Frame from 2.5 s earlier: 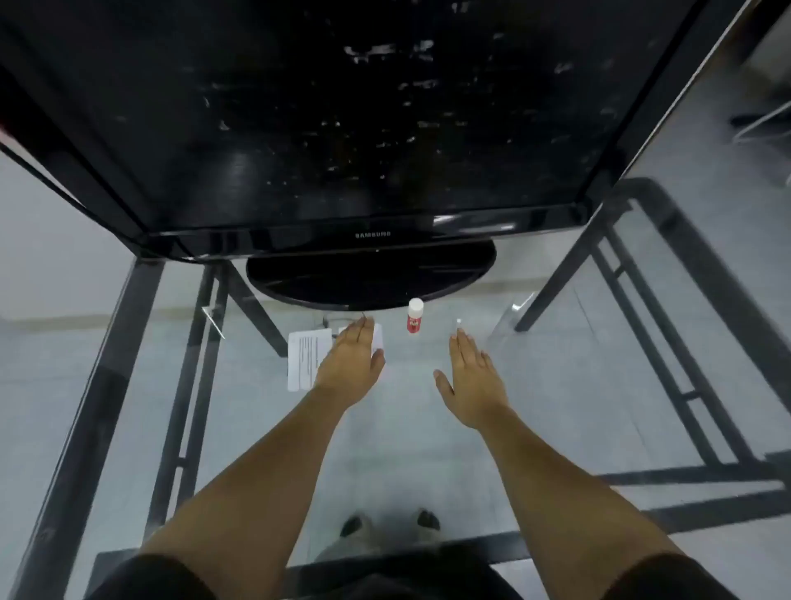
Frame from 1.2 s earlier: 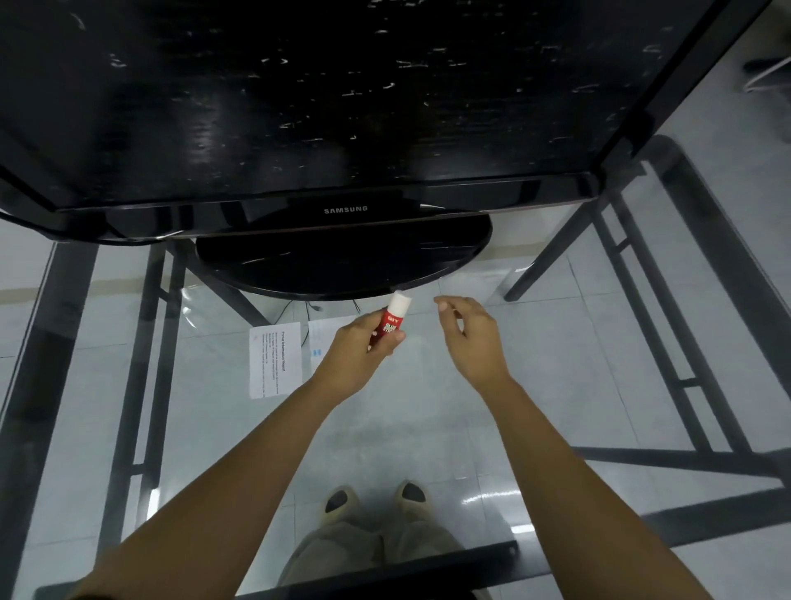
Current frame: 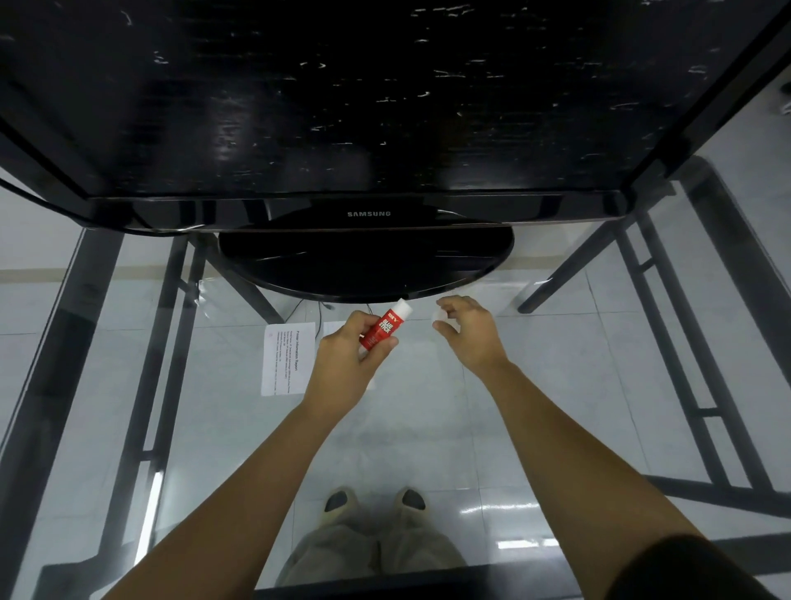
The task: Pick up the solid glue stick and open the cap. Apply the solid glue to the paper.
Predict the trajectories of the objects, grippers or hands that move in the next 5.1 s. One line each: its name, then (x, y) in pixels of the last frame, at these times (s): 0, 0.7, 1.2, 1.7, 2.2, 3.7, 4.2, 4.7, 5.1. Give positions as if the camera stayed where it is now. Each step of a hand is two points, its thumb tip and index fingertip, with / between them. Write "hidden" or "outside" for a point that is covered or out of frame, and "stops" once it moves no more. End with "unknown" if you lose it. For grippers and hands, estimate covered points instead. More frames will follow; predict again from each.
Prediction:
red glue stick: (384, 327) (391, 296) (412, 304) (409, 315) (399, 316) (378, 318) (375, 315) (313, 315) (285, 327)
white paper with blue marks: (334, 332) (334, 332) (334, 332) (334, 332) (334, 332) (334, 332) (334, 332) (334, 332) (338, 361)
left hand: (395, 337)/(379, 317) (402, 309)/(386, 288) (409, 335)/(385, 313) (390, 337)/(385, 333) (380, 346)/(370, 333) (348, 343)/(353, 325) (342, 342)/(352, 317) (290, 329)/(294, 310) (266, 333)/(267, 324)
right hand: (437, 321)/(440, 301) (443, 284)/(435, 283) (425, 283)/(419, 308) (428, 298)/(411, 299) (416, 301)/(404, 297) (391, 306)/(384, 298) (385, 305)/(376, 299) (368, 348)/(383, 326) (351, 373)/(378, 344)

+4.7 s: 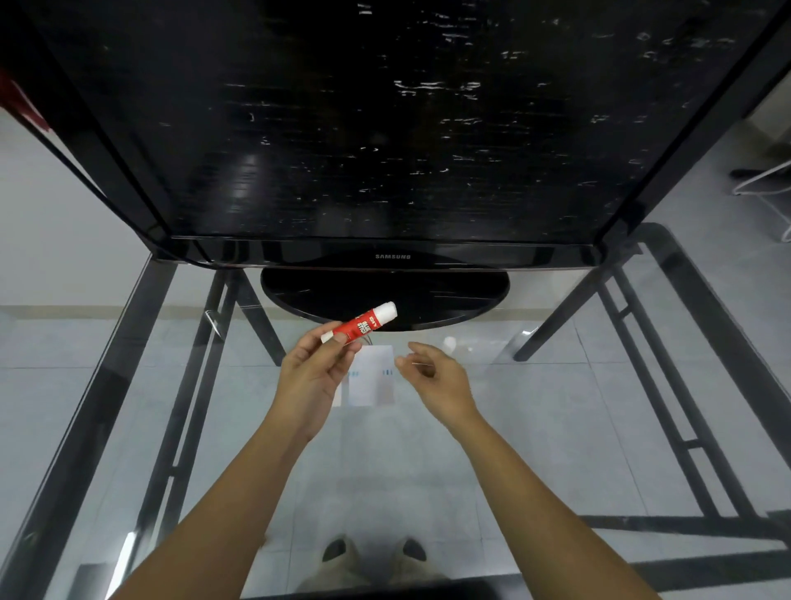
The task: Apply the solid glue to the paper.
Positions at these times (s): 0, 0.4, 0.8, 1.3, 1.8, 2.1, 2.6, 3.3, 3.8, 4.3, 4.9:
red glue stick: (360, 324) (333, 336) (334, 345) (350, 363) (349, 356) (359, 361) (367, 380) (374, 392) (380, 400) (384, 401) (387, 396)
white paper with blue marks: (371, 375) (371, 372) (374, 374) (394, 400) (393, 389) stops
left hand: (341, 335)/(344, 321) (316, 342)/(319, 333) (318, 344)/(317, 342) (344, 359)/(343, 351) (343, 349)/(349, 345) (355, 351)/(359, 353) (379, 392)/(376, 373) (383, 409)/(384, 388) (383, 414)/(388, 395) (388, 414)/(388, 398) (390, 410)/(390, 396)
right hand: (397, 358)/(407, 344) (374, 389)/(397, 365) (380, 399)/(391, 370) (397, 420)/(408, 393) (403, 405)/(409, 372) stops

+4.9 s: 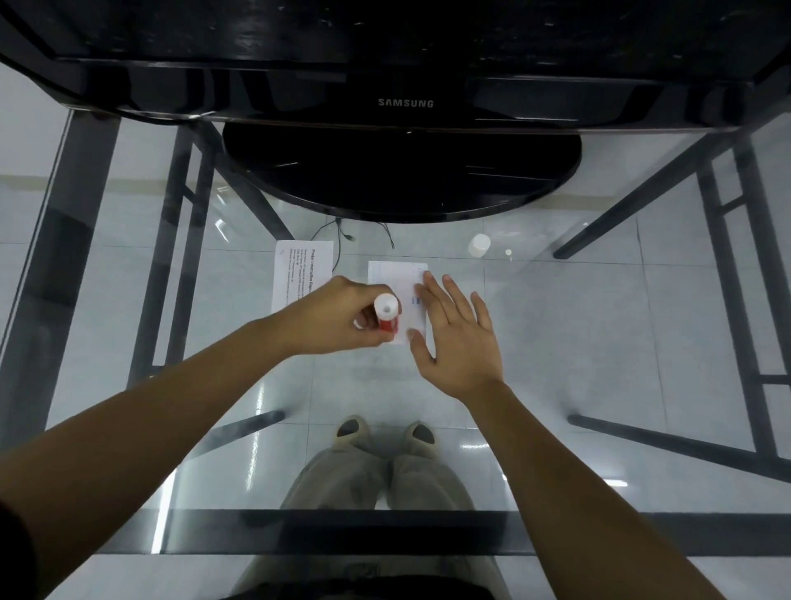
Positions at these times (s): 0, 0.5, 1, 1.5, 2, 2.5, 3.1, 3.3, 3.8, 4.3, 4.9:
red glue stick: (387, 314) (392, 298) (380, 243) (389, 248) (401, 253) (412, 249) (425, 252) (425, 247) (394, 284) (402, 312) (406, 289)
left hand: (390, 333)/(391, 314) (396, 323)/(397, 303) (391, 274)/(389, 251) (394, 273)/(393, 252) (408, 277)/(404, 252) (418, 272)/(412, 247) (430, 277)/(428, 250) (428, 270)/(424, 245) (406, 310)/(407, 285) (406, 335)/(408, 316) (411, 311)/(416, 289)
right hand: (411, 326)/(420, 282) (414, 326)/(421, 282) (417, 328)/(421, 283) (417, 328)/(422, 283) (416, 329)/(419, 297) (417, 329)/(423, 300) (415, 330)/(422, 299) (416, 331)/(422, 300) (419, 331)/(418, 293) (424, 334)/(421, 293) (423, 336)/(434, 276)

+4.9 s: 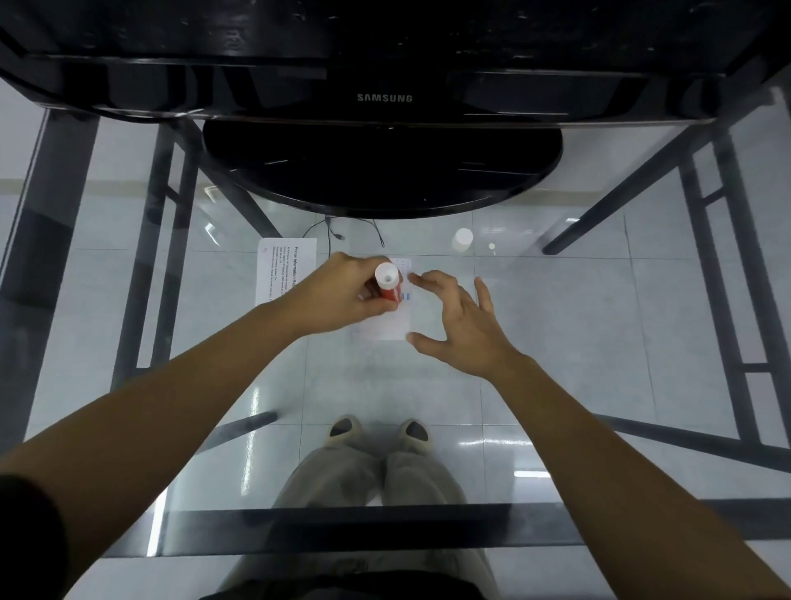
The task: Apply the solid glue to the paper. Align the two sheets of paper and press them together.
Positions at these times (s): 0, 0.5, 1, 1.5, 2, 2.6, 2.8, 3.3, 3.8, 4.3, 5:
red glue stick: (389, 285) (397, 268) (380, 261) (378, 300) (373, 315) (334, 286) (348, 271) (433, 225) (440, 226) stops
white paper with printed text: (283, 272) (283, 272) (283, 272) (283, 272) (283, 272) (283, 272) (283, 272) (283, 272) (283, 272) (278, 269) (286, 299)
left hand: (395, 306)/(400, 285) (402, 289)/(403, 268) (388, 283)/(388, 263) (383, 320)/(386, 301) (379, 337)/(383, 317) (345, 292)/(338, 281) (341, 278)/(332, 287) (439, 246)/(432, 215) (446, 244)/(439, 205) (305, 293)/(303, 265) (291, 320)/(289, 293)
right hand: (408, 331)/(418, 271) (406, 331)/(418, 273) (407, 333)/(416, 273) (407, 332)/(417, 273) (407, 330)/(403, 291) (407, 331)/(403, 290) (408, 329)/(405, 287) (464, 303)/(494, 261) (463, 304)/(493, 262) (416, 321)/(453, 293) (381, 329)/(421, 286)

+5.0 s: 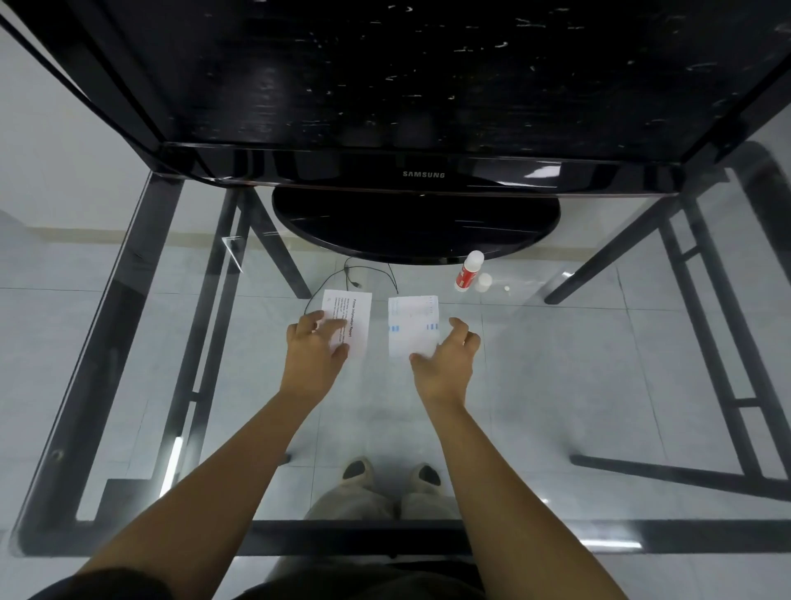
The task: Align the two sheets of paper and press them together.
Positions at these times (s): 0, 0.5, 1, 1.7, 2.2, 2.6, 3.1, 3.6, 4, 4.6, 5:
white paper with blue marks: (414, 328) (469, 330) (467, 327) (428, 331) (416, 343) (415, 345) (415, 339) stops
white paper with printed text: (345, 324) (391, 333) (415, 337) (410, 344) (410, 344) (410, 344) hidden hidden hidden hidden hidden
left hand: (340, 346)/(338, 323) (389, 356)/(383, 329) (417, 360)/(406, 333) (427, 297)/(420, 305) (397, 323)/(398, 332) (395, 326)/(387, 317) (392, 322)/(388, 309) stops
right hand: (415, 355)/(449, 319) (469, 357)/(466, 361) (469, 357)/(467, 351) (430, 353)/(432, 328) (454, 327)/(451, 325) (439, 329)/(439, 328) (439, 322)/(442, 318) stops

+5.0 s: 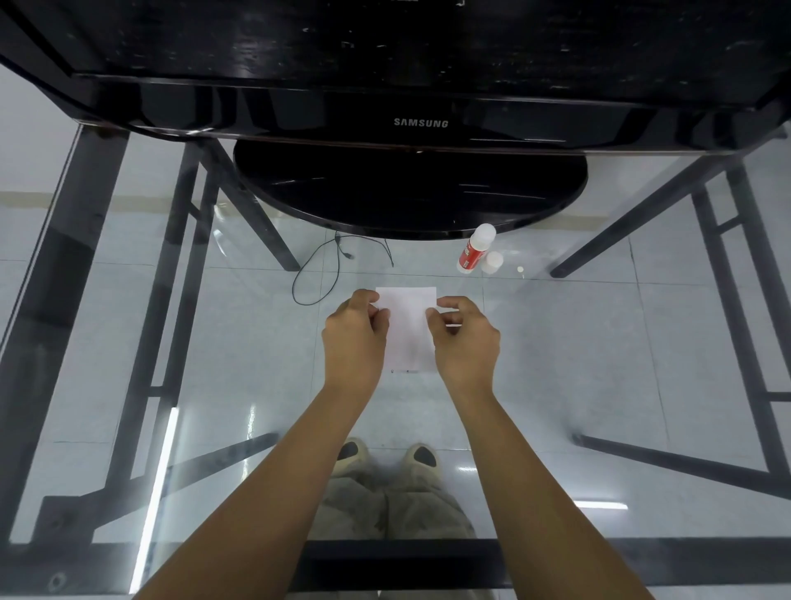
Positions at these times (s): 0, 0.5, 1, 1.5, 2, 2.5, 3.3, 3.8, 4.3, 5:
left hand: (378, 307)/(372, 291) (381, 306)/(371, 293) (379, 345)/(375, 319) (365, 399)/(366, 356) (404, 344)/(388, 298) (379, 352)/(359, 308) (402, 358)/(390, 309) (410, 399)/(399, 340) (394, 380)/(385, 325) (385, 330)/(375, 287)
right hand: (436, 306)/(442, 299) (430, 310)/(443, 290) (420, 333)/(422, 291) stops

